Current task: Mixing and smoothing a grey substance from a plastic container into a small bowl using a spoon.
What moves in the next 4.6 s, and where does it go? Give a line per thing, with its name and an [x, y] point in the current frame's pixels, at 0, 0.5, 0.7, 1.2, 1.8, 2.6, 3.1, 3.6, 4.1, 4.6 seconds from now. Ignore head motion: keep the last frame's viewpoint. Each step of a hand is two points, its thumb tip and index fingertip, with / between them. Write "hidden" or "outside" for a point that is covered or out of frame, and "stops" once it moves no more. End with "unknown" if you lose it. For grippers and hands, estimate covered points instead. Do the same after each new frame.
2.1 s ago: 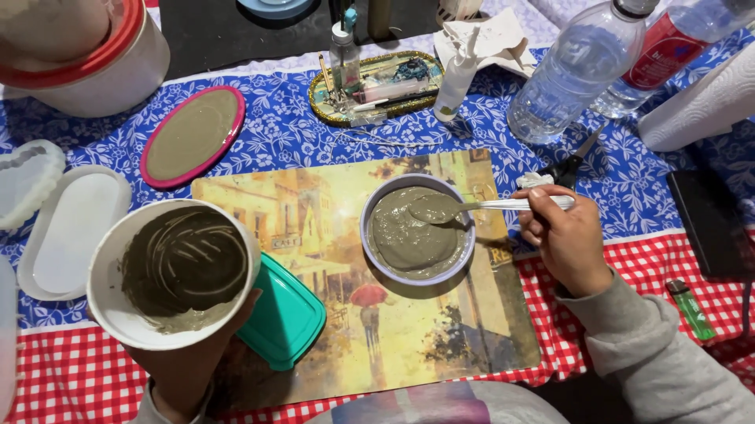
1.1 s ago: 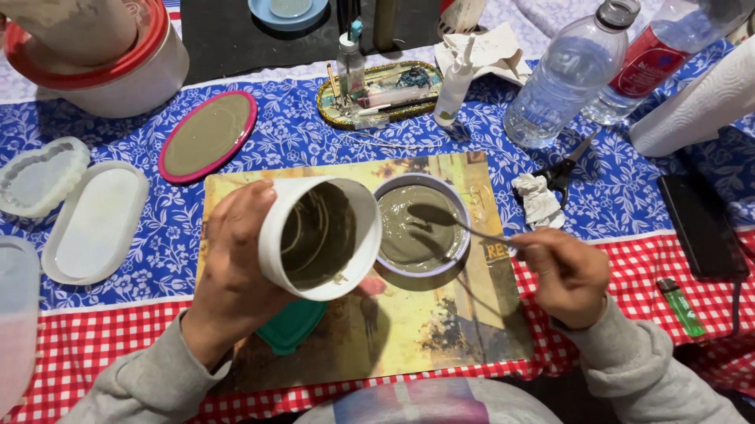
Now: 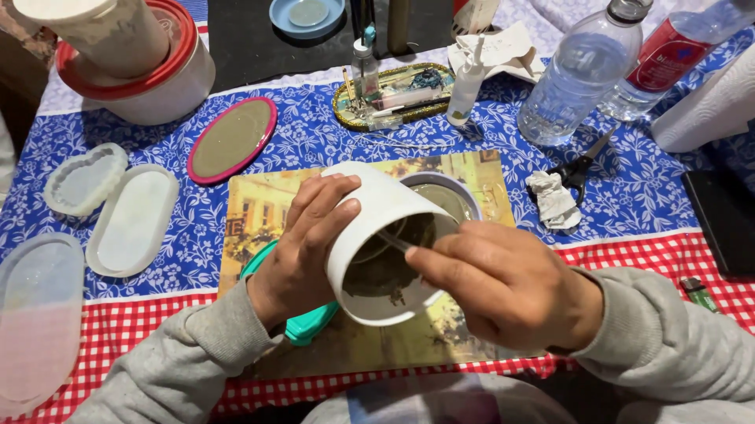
white plastic container: [383, 244] [388, 244] [391, 241] [390, 238] [394, 234] [403, 236] [407, 240] [403, 242] stops
metal spoon: [399, 244] [411, 248] hidden hidden hidden hidden [420, 284] [426, 279] [421, 270] hidden
left hand: [381, 261]/[351, 204] [386, 265]/[360, 206] [381, 260]/[359, 206] [379, 258]/[362, 207] [378, 250]/[373, 214] [393, 262]/[378, 209] [393, 266]/[386, 213] [389, 262]/[380, 205] stops
right hand: [448, 288]/[413, 256] [458, 280]/[427, 252] [458, 287]/[427, 261] [453, 290]/[421, 262] [433, 278]/[415, 260] [452, 292]/[416, 270] [474, 342]/[438, 300] [480, 340]/[448, 298] [465, 331]/[442, 287] [455, 329]/[422, 286]

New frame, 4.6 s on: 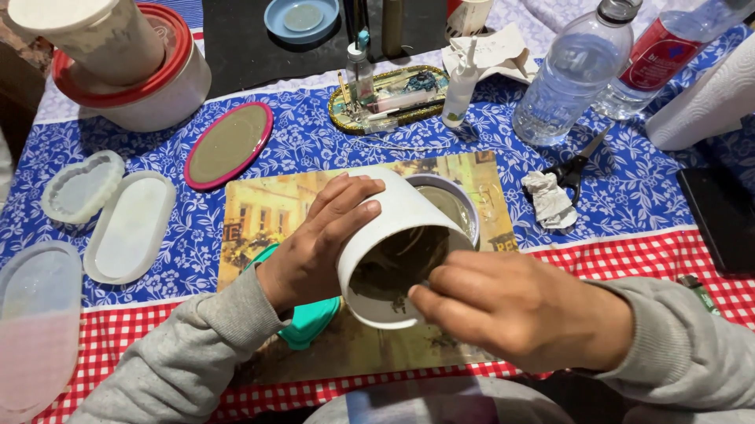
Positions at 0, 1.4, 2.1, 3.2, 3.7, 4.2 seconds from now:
white plastic container: [398, 245] [397, 231] [397, 229] [388, 217] [386, 213] [310, 198]
metal spoon: hidden hidden hidden [439, 241] [436, 244] [464, 222]
left hand: [387, 266]/[375, 206] [382, 248]/[372, 209] [379, 246]/[374, 206] [382, 244]/[399, 210] [374, 232]/[393, 207] [329, 231]/[291, 172]
right hand: [451, 328]/[418, 285] [455, 297]/[419, 267] [479, 278]/[446, 249] [452, 235]/[446, 227] [455, 236]/[447, 244] [523, 220]/[502, 223]

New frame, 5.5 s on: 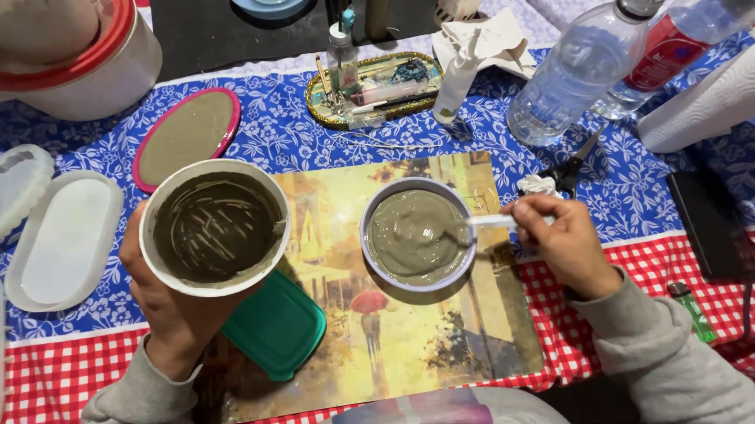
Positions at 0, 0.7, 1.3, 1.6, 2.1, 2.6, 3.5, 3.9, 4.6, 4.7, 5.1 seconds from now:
metal spoon: [484, 221] [460, 210] [470, 226] [485, 242] [487, 225] [474, 213] [458, 209] [458, 203] [460, 221] [459, 211] [450, 223]
left hand: [268, 255]/[151, 209] [270, 266]/[155, 216] [272, 267]/[162, 214] stops
right hand: [516, 210]/[504, 217] [496, 195]/[485, 202] [512, 208]/[501, 220] [527, 219]/[515, 227] [533, 208]/[520, 216] [522, 198]/[509, 205] [499, 194]/[486, 201] [497, 190]/[484, 197] [502, 204]/[491, 214] [497, 200]/[485, 207] [487, 211]/[474, 218]

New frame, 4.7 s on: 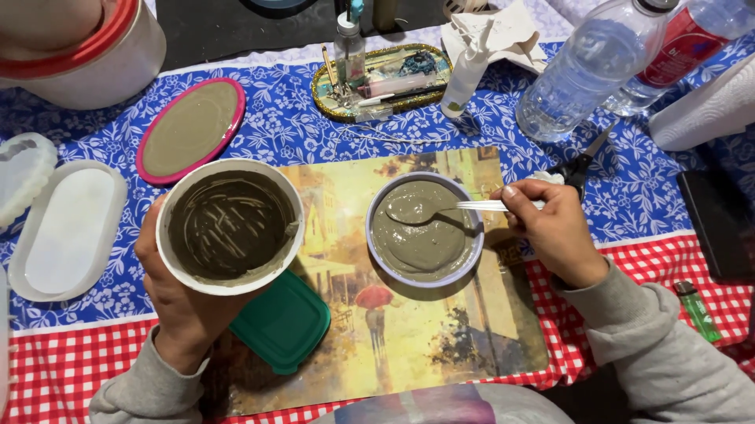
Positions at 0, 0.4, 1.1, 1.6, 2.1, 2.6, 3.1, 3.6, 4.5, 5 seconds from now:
metal spoon: [465, 206] [455, 218] [478, 233] [490, 221] [493, 210] [498, 201] [505, 214] [507, 218] [502, 230] [492, 239]
right hand: [504, 196]/[491, 203] [494, 207]/[480, 213] [518, 217]/[506, 225] [531, 190]/[520, 202] [526, 180]/[517, 192] [533, 170]/[524, 183] [568, 202]/[557, 199] [564, 220]/[552, 215] [573, 259]/[557, 236] [566, 271]/[548, 245]

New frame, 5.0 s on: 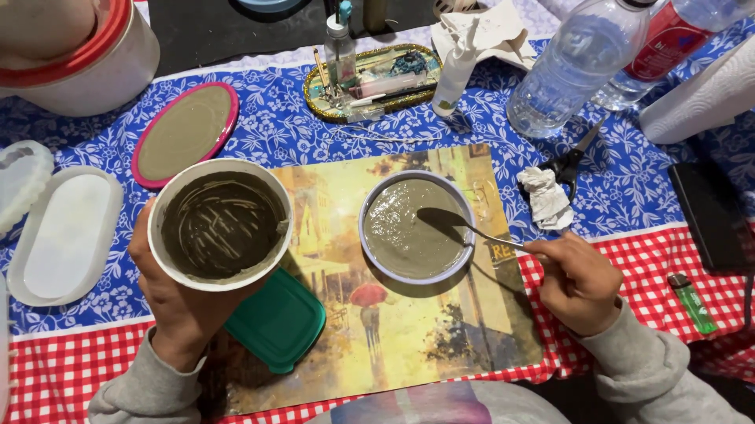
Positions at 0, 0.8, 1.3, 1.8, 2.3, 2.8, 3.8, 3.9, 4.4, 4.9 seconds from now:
right hand: [560, 266]/[540, 241] [559, 259]/[539, 233] [550, 248]/[534, 231] [549, 253]/[534, 233] [553, 255]/[537, 231] [542, 253]/[527, 233] [533, 262]/[517, 237] [529, 263]/[513, 238] [534, 258]/[518, 236] [534, 257]/[518, 233]

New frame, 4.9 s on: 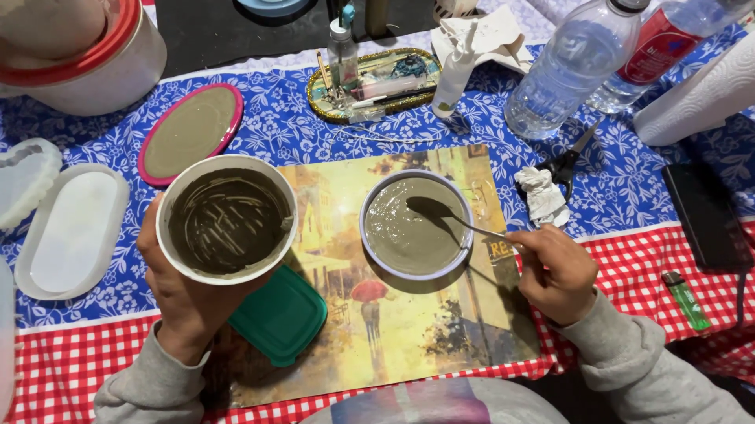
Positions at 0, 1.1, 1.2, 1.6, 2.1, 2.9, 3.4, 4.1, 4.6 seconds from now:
white plastic container: [226, 221] [224, 222] [225, 224] [225, 223] [224, 221] [332, 252] [366, 268] [379, 262] [373, 242]
metal spoon: [474, 227] [470, 239] [474, 236] [487, 221] [476, 230] [446, 244] [374, 295] [416, 293] [438, 263]
left hand: [276, 256]/[162, 201] [275, 257]/[161, 201] [276, 257]/[162, 201] [276, 257]/[161, 201] [275, 256]/[161, 197] [341, 275]/[275, 216] [358, 282]/[326, 248] [369, 288]/[342, 231] [374, 252]/[321, 231]
right hand: [534, 256]/[518, 233] [530, 274]/[516, 244] [530, 272]/[516, 243] [543, 250]/[527, 230] [534, 265]/[521, 236] [540, 218]/[523, 218] [435, 335]/[397, 303] [441, 328]/[421, 304] [456, 275]/[453, 255]

